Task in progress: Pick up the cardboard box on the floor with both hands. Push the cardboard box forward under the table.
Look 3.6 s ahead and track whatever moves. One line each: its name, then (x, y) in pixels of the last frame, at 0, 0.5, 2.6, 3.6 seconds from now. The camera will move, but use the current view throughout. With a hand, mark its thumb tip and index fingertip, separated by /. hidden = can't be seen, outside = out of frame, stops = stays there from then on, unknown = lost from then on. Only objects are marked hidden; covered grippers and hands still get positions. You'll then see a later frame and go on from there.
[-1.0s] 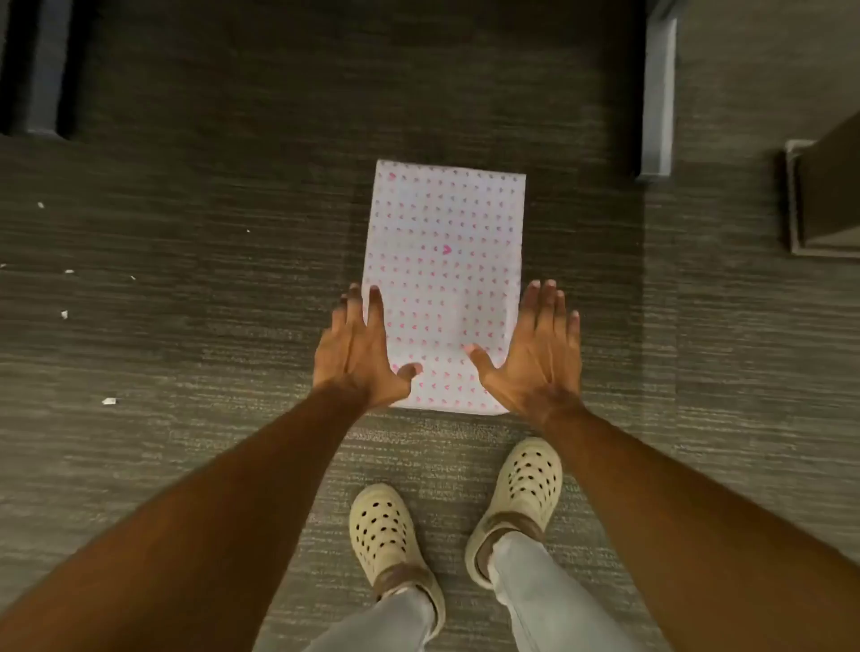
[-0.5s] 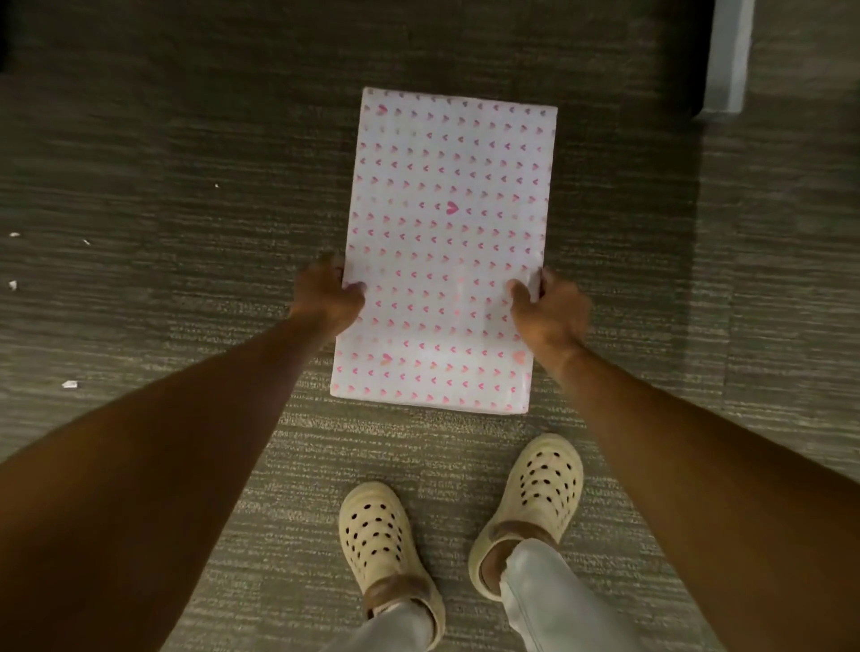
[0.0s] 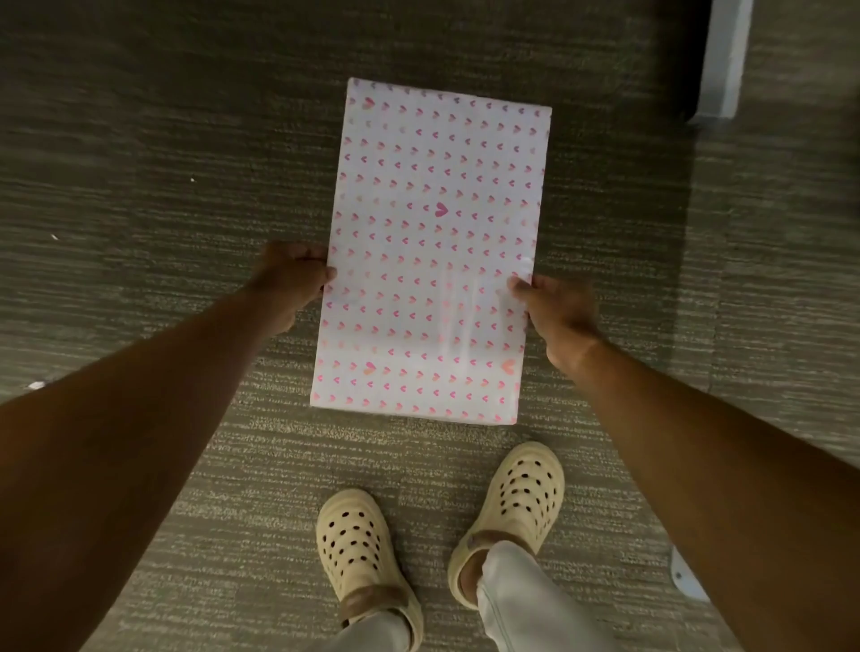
white box with pink heart pattern: (431, 250) (487, 195) outside outside
left hand: (335, 268)/(343, 257) (380, 197)/(386, 191) outside outside
right hand: (513, 277)/(513, 280) (587, 219)/(577, 232) outside outside

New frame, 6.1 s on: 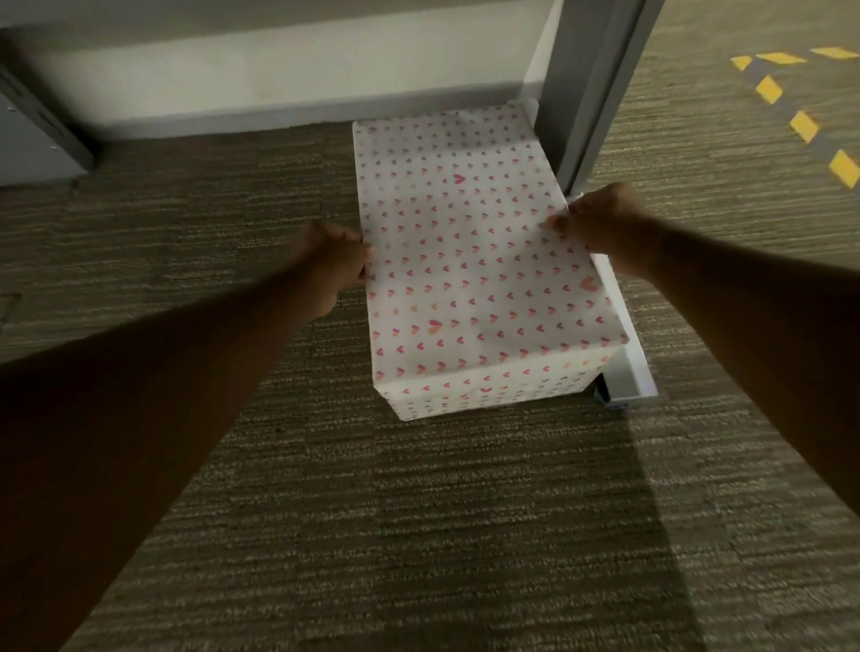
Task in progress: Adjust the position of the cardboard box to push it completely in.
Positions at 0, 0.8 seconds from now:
white box with pink heart pattern: (469, 234) (497, 242)
left hand: (371, 244)/(376, 245) (395, 250)/(394, 251)
right hand: (547, 222)/(555, 221) (575, 230)/(586, 234)

